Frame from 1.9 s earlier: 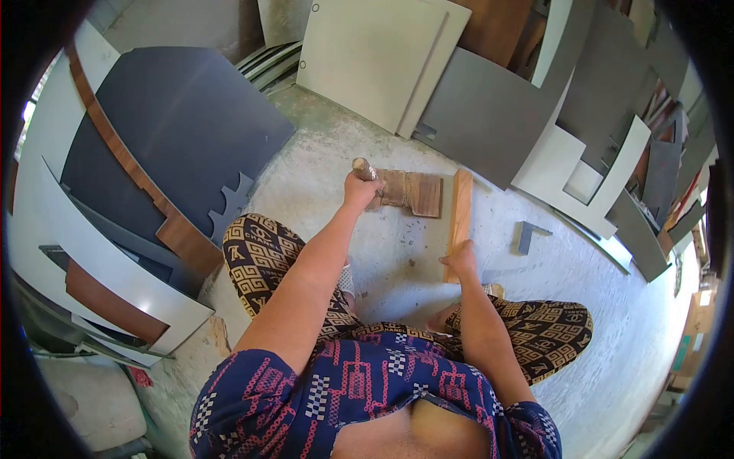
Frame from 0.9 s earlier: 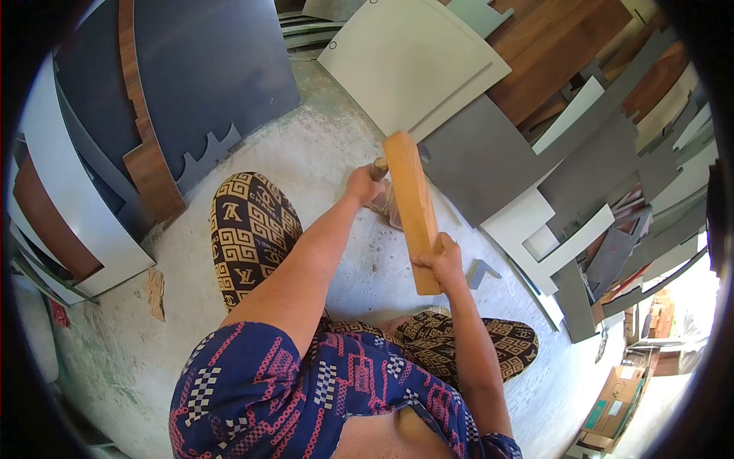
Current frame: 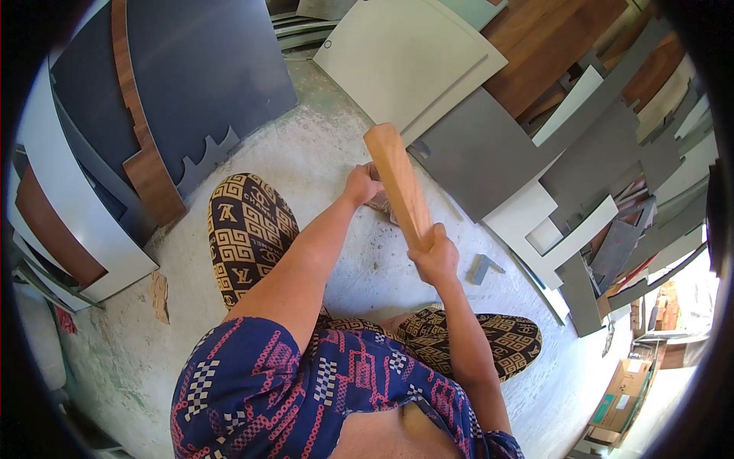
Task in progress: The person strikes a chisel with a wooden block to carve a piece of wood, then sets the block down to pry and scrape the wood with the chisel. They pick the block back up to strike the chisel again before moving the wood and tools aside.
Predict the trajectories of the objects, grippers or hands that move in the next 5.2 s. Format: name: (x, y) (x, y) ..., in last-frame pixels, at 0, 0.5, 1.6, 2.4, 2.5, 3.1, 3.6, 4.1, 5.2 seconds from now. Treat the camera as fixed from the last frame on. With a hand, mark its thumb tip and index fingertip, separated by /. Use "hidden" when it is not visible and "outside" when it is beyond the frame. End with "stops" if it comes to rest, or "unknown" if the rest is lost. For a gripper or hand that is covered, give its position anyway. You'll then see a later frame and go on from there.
wooden-handled chisel: (374, 172) (375, 162) (375, 169) (365, 162) (368, 163) (374, 164) (377, 166) (356, 156) hidden
long light wooden block: (403, 195) (450, 202) (433, 179) (485, 185) (476, 178) (442, 171) (425, 177) (448, 193) (394, 194)
left hand: (385, 187)/(384, 174) (385, 175)/(379, 165) (383, 181)/(380, 169) (377, 173)/(371, 167) (379, 173)/(372, 166) (384, 177)/(377, 165) (387, 175)/(383, 166) (371, 164)/(366, 161) (381, 167)/(376, 157)
right hand: (414, 251)/(433, 242) (437, 238)/(447, 233) (420, 243)/(442, 230) (460, 244)/(473, 210) (450, 243)/(470, 209) (419, 238)/(441, 222) (414, 244)/(435, 230) (435, 239)/(452, 235) (411, 250)/(428, 234)

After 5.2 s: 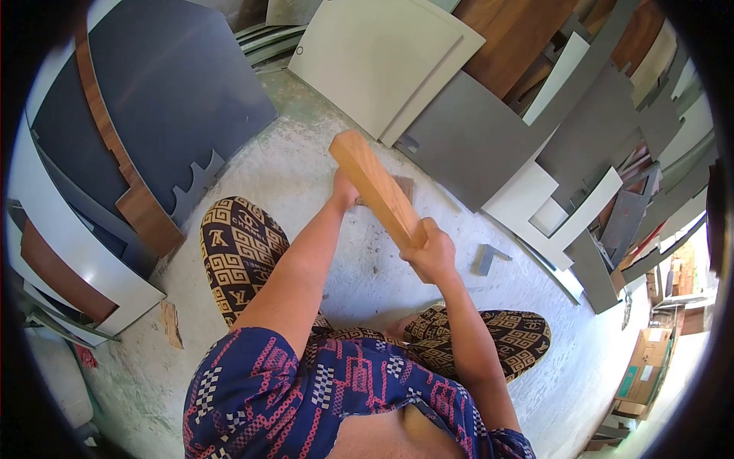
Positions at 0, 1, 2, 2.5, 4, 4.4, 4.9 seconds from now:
long light wooden block: (381, 197) (413, 168) (402, 180) (391, 194) (428, 172) (406, 191) (417, 196)
left hand: (369, 170)/(363, 161) (370, 180)/(364, 171) (375, 183)/(367, 175) (377, 185)/(370, 175) (376, 190)/(369, 182) stops
right hand: (405, 253)/(421, 234) (408, 241)/(432, 222) (409, 243)/(432, 228) (408, 251)/(427, 236) (417, 242)/(440, 227) (407, 250)/(427, 233) (417, 243)/(436, 235)

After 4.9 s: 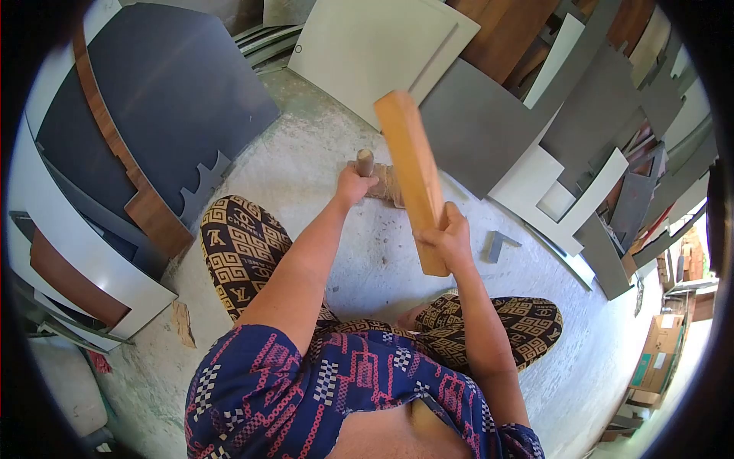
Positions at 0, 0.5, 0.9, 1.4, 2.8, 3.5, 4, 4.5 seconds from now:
long light wooden block: (416, 184) (397, 187) (395, 188) (388, 194) (395, 179) (409, 183) (419, 158) (417, 161)

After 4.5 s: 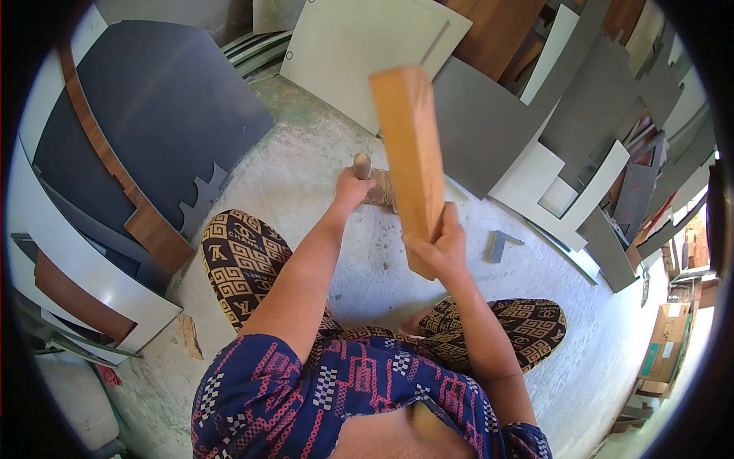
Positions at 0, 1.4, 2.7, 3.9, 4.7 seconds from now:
wooden-handled chisel: (361, 171) (352, 171) (309, 106) (312, 99) (305, 102)
long light wooden block: (413, 169) (401, 205) (447, 220) stops
notched brown wood piece: (381, 190) (381, 190) (397, 182) (391, 186) (374, 204)
left hand: (373, 182)/(365, 178) (372, 176)/(368, 173) (343, 116)/(332, 109) (345, 114)/(333, 108) (338, 116)/(327, 109)
right hand: (405, 238)/(431, 216) (405, 246)/(425, 230) (399, 222)/(418, 196) (395, 205)/(376, 214) (402, 220)/(418, 199)

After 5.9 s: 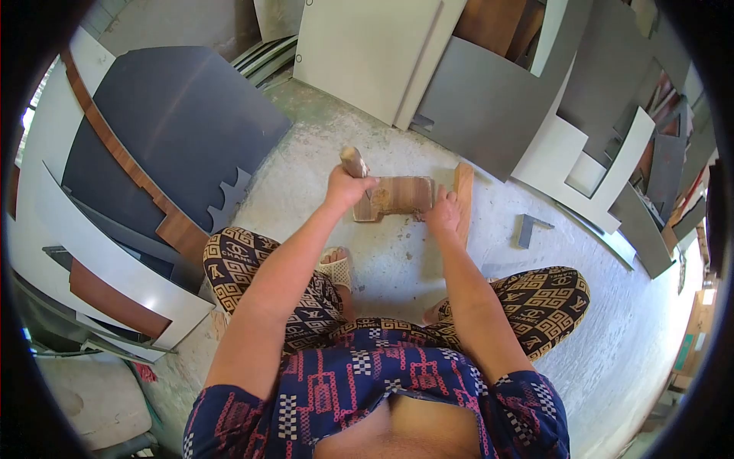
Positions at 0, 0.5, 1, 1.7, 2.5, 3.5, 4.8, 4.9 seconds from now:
wooden-handled chisel: (358, 171) (367, 183) (362, 177) hidden hidden (335, 176) (334, 160) (332, 161)
long light wooden block: (462, 208) (460, 218) (454, 210) (412, 202) (404, 196) (439, 219) (406, 182) (405, 177)
left hand: (377, 179)/(366, 174) (382, 194)/(374, 187) (381, 186)/(369, 187) (392, 187)/(391, 180) (398, 195)/(396, 178) (352, 188)/(342, 184) (343, 148)/(343, 156) (343, 150)/(341, 156)
right hand: (428, 209)/(444, 185) (438, 251)/(470, 232) (439, 233)/(452, 230) (423, 248)/(435, 217) (417, 246)/(431, 220) (430, 245)/(448, 233) (417, 221)/(428, 202) (420, 215)/(430, 194)

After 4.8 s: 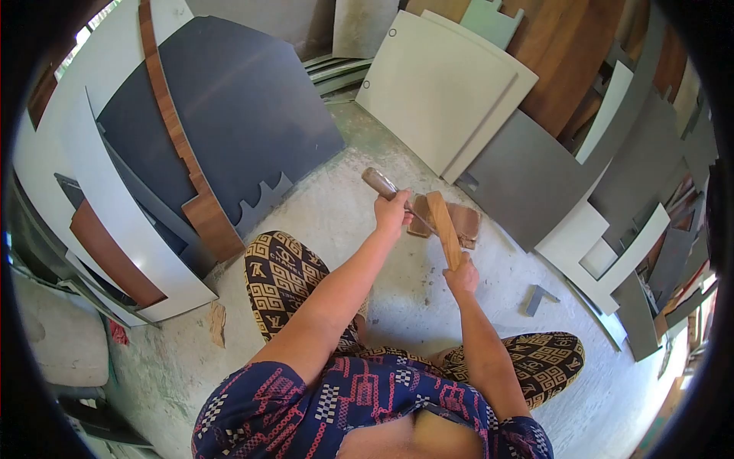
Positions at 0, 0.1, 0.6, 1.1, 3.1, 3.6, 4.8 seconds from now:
wooden-handled chisel: (396, 197) (393, 197) (394, 197) (449, 242) hidden hidden hidden
long light wooden block: (447, 235) (447, 230) (439, 243) (422, 250) (422, 250) (422, 250) hidden
left hand: (408, 189)/(404, 196) (408, 190)/(402, 196) (411, 198)/(404, 202) (443, 246)/(450, 231) (281, 279)/(276, 256) (291, 272)/(287, 252) (273, 260)/(267, 241)
right hand: (448, 273)/(462, 259) (452, 269)/(465, 251) (449, 259)/(458, 242) (455, 248)/(457, 243) (424, 237)/(438, 237) (414, 243)/(426, 241) (399, 239)/(403, 233)

